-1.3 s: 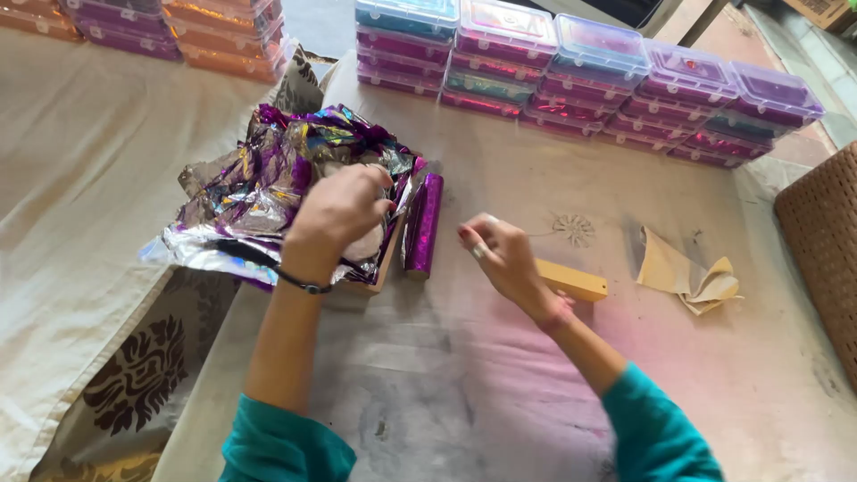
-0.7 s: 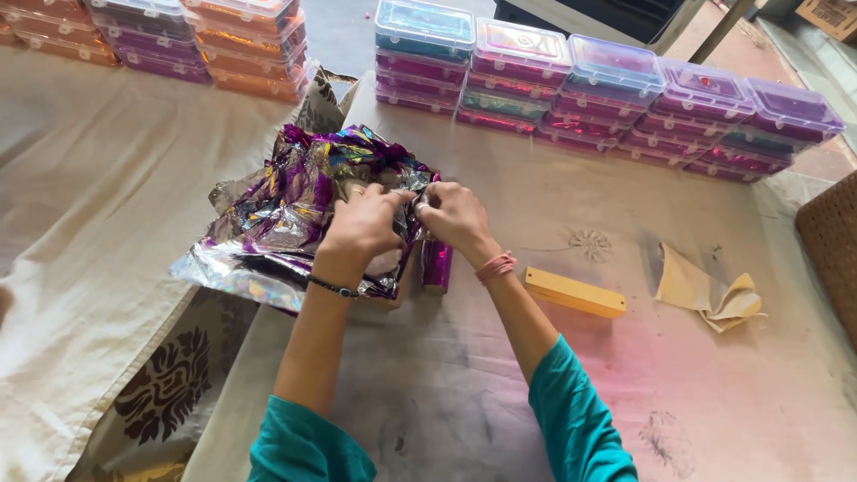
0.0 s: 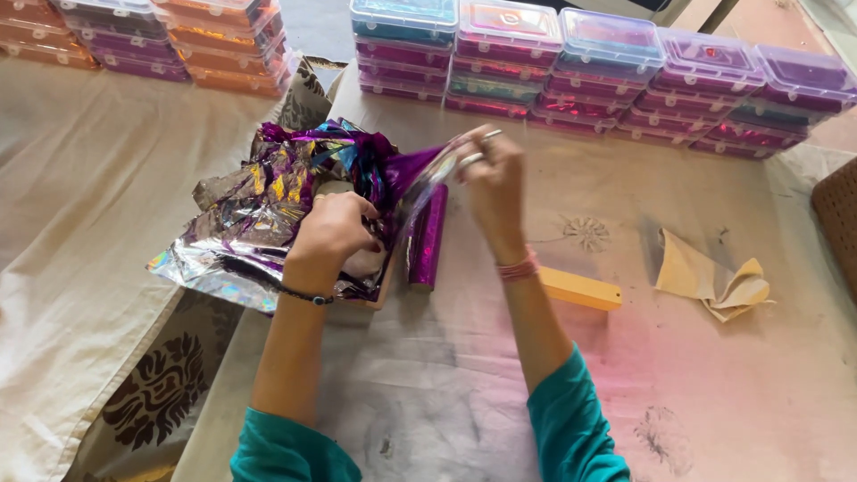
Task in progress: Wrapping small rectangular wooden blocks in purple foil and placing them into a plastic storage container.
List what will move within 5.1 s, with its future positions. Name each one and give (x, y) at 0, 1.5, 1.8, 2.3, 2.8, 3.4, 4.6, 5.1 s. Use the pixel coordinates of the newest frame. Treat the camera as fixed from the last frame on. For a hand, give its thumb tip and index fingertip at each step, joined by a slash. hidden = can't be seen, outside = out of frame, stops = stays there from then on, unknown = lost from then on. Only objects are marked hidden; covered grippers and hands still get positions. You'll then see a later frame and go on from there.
rectangular wooden block: (576, 288) (564, 286) (614, 249) (552, 302) (550, 291) (557, 299) stops
purple and silver foil sheet: (418, 177) (462, 303) (521, 296) (530, 268) (546, 266) (540, 263) stops
left hand: (372, 248)/(373, 216) (494, 250)/(476, 231) (528, 249)/(513, 251) (523, 234)/(503, 236) (543, 375)/(538, 338) (525, 332)/(527, 323) (507, 273)/(505, 271) (501, 278)/(497, 272)
right hand: (469, 149)/(456, 153) (561, 300)/(571, 277) (614, 267)/(634, 255) (580, 316)/(574, 285) (584, 309)/(574, 278) (583, 317)/(573, 280) (596, 289)/(596, 288) (598, 292)/(604, 282)

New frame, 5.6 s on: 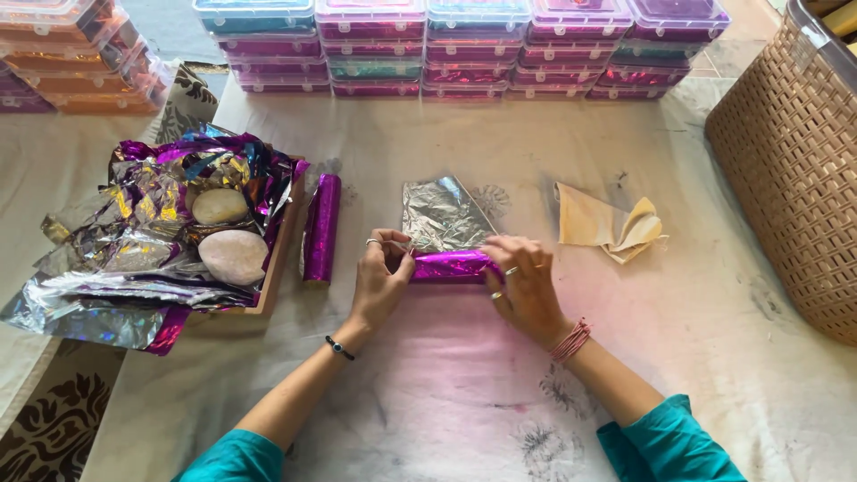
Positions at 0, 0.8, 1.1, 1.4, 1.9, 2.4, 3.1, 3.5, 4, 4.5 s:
purple and silver foil sheet: (450, 237) (449, 239) (448, 236) (450, 236) (456, 239) (463, 254) (464, 236) (467, 240) stops
left hand: (410, 255)/(404, 242) (398, 245)/(389, 226) (447, 287)/(454, 256) (458, 285)/(454, 253) (458, 288)/(459, 258) (458, 290)/(462, 253) (455, 288)/(459, 259) (455, 289)/(460, 261) (455, 291)/(457, 266) (448, 287)/(443, 263)
right hand: (486, 269)/(484, 246) (474, 282)/(470, 256) (478, 282)/(470, 253) (479, 286)/(473, 256) (485, 237)/(507, 221) (489, 231)/(493, 221) (506, 219)/(510, 204) (484, 294)/(482, 265) (487, 304)/(489, 273) (487, 301)/(492, 276)

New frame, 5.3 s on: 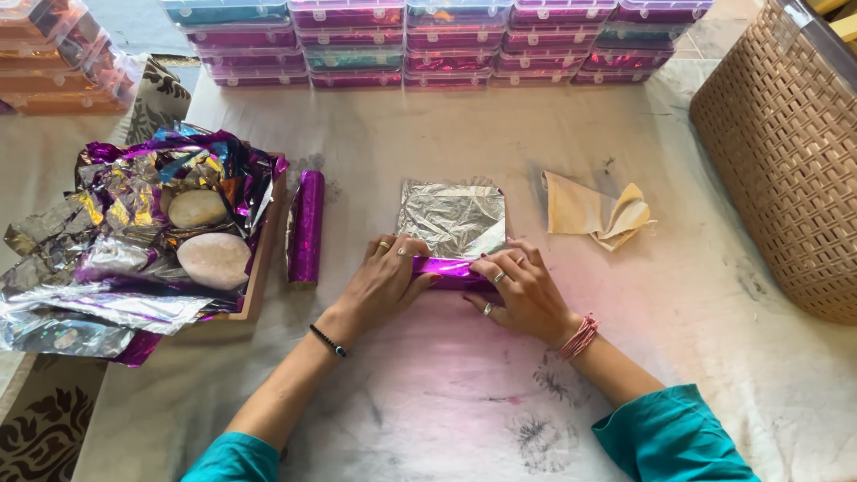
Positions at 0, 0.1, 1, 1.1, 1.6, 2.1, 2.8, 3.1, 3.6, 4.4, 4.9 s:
purple and silver foil sheet: (453, 236) (452, 236) (447, 234) (447, 234) (445, 237) (443, 239) (447, 248) (449, 251) (447, 249) (446, 260) (443, 259)
left hand: (435, 276)/(422, 249) (434, 275)/(423, 255) (427, 283)/(411, 250) (429, 281)/(409, 250) (426, 282)/(406, 248) (430, 282)/(376, 243) (427, 268)/(421, 255) (425, 265)/(421, 251) (441, 284)/(419, 259) (441, 282)/(421, 252) (427, 269)/(414, 240)
right hand: (468, 297)/(475, 265) (468, 298)/(475, 263) (480, 282)/(474, 249) (481, 281)/(475, 246) (484, 276)/(481, 250) (482, 277)/(477, 252) (485, 266)/(480, 255) (485, 262)/(480, 252) (471, 227)/(486, 197) (477, 268)/(484, 237) (475, 267)/(481, 244)

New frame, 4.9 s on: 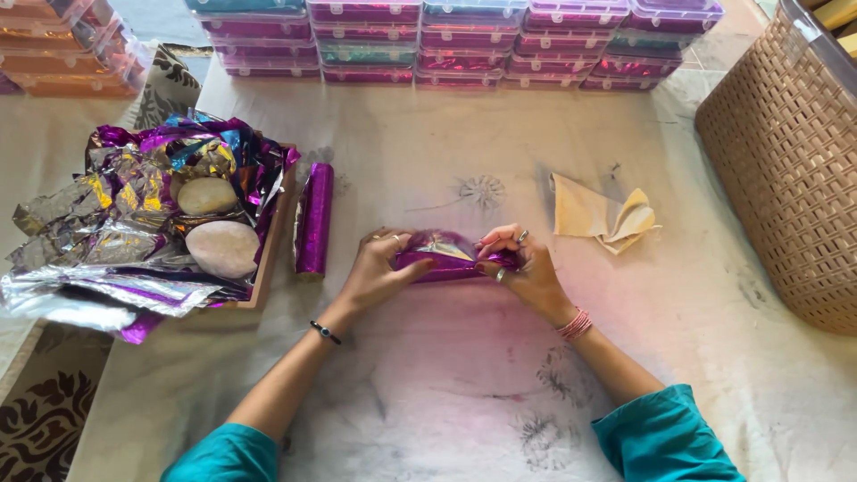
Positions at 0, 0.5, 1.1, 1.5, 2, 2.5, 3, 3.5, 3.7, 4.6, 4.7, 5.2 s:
rectangular wooden block: (454, 266) (457, 268) (459, 270) (457, 267) (454, 267) (455, 267) (456, 267) (454, 263) (458, 257) (377, 215) (365, 209) (348, 214)
purple and silver foil sheet: (450, 257) (457, 267) (459, 271) (457, 269) (454, 267) (455, 266) (456, 266) (454, 263) (458, 257) (377, 215) (365, 209) (348, 214)
left hand: (434, 267)/(421, 238) (408, 248)/(421, 258) (423, 280)/(440, 260) (421, 275)/(433, 256) (399, 271)/(430, 248) (431, 287)/(438, 255) (425, 276)/(437, 261) (427, 268)/(432, 253) (430, 276)/(431, 246) (375, 231)/(356, 216) (359, 230)/(336, 219) (344, 227)/(322, 243)
right hand: (481, 266)/(488, 244) (483, 269)/(487, 253) (482, 279)/(482, 246) (484, 279)/(475, 260) (502, 276)/(478, 254) (491, 265)/(480, 252) (492, 276)/(474, 261) (487, 274)/(474, 253) (487, 267)/(477, 248) (502, 242)/(511, 222) stops

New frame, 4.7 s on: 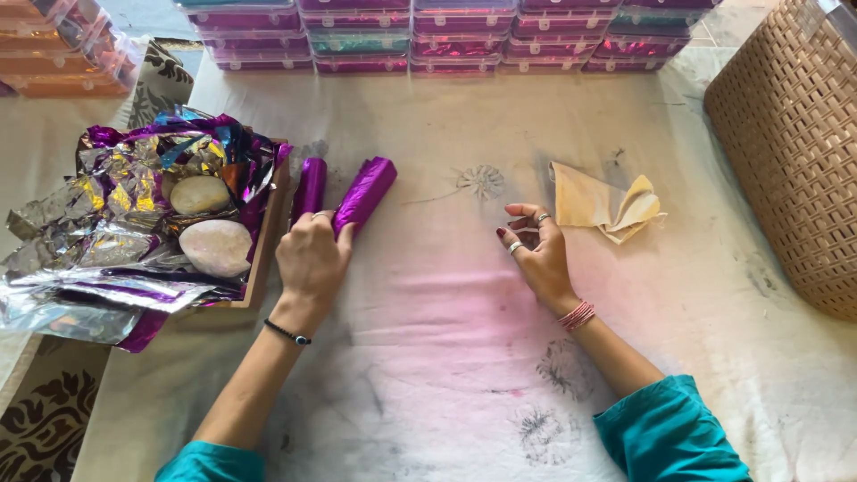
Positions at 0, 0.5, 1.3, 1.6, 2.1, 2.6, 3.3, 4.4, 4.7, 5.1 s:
rectangular wooden block: (358, 204) (341, 209) (333, 216) stops
purple and silver foil sheet: (358, 204) (341, 209) (333, 216) stops
left hand: (354, 224)/(331, 214) (339, 222)/(318, 239) (395, 238)/(364, 194) (414, 256)/(375, 207) (413, 255)/(358, 204) (448, 282)/(442, 242) (444, 288)/(437, 253) (442, 284)/(439, 255) (441, 289)/(437, 244) (442, 296)/(409, 219)
right hand: (501, 232)/(509, 212) (501, 233)/(508, 212) (500, 233)/(506, 211) (500, 234)/(505, 212) (499, 234)/(505, 214) (500, 233)/(506, 213) outside unknown

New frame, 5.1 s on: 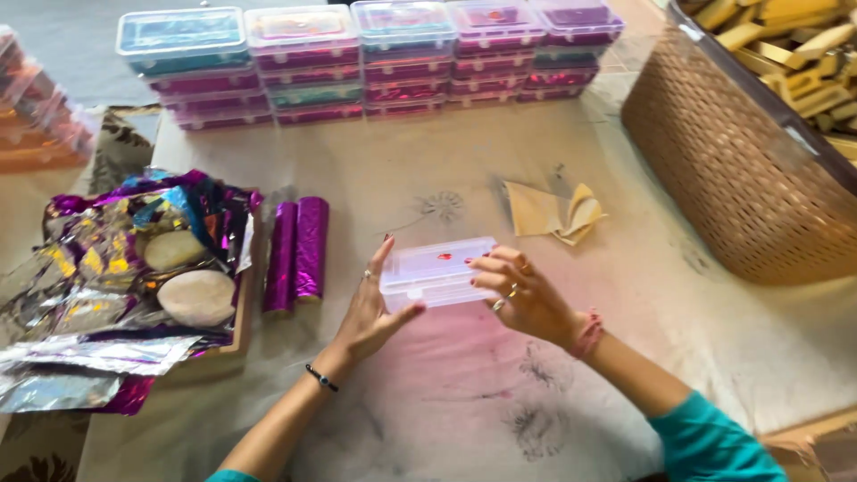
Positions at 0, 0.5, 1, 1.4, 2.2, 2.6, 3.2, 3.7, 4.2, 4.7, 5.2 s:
clear plastic container with hinged lid: (439, 273) (439, 270) (454, 267) (433, 234) (463, 243) (461, 240) (463, 246) (465, 251) (469, 253) (467, 247) (461, 245)
beige wiping cloth: (554, 213) (554, 213) (554, 213) (545, 201) (452, 262) (453, 239) (460, 244) (468, 229) (444, 253) (450, 219) (480, 198)
left hand: (425, 308)/(385, 239) (434, 319)/(374, 232) (445, 337)/(406, 239) (442, 298)/(383, 217) (454, 311)/(423, 232) (450, 304)/(420, 231) (437, 298)/(412, 229) (450, 308)/(417, 233) (448, 317)/(408, 226) (447, 326)/(404, 223) (450, 330)/(408, 224)
right hand: (486, 298)/(482, 279) (488, 285)/(481, 266) (514, 203)/(537, 182) (557, 207)/(565, 203) (454, 283)/(438, 265) (438, 296)/(432, 273) (435, 296)/(427, 269) (450, 274)/(451, 251) (445, 277)/(439, 267) (455, 259)/(450, 230) (471, 247)/(467, 215)

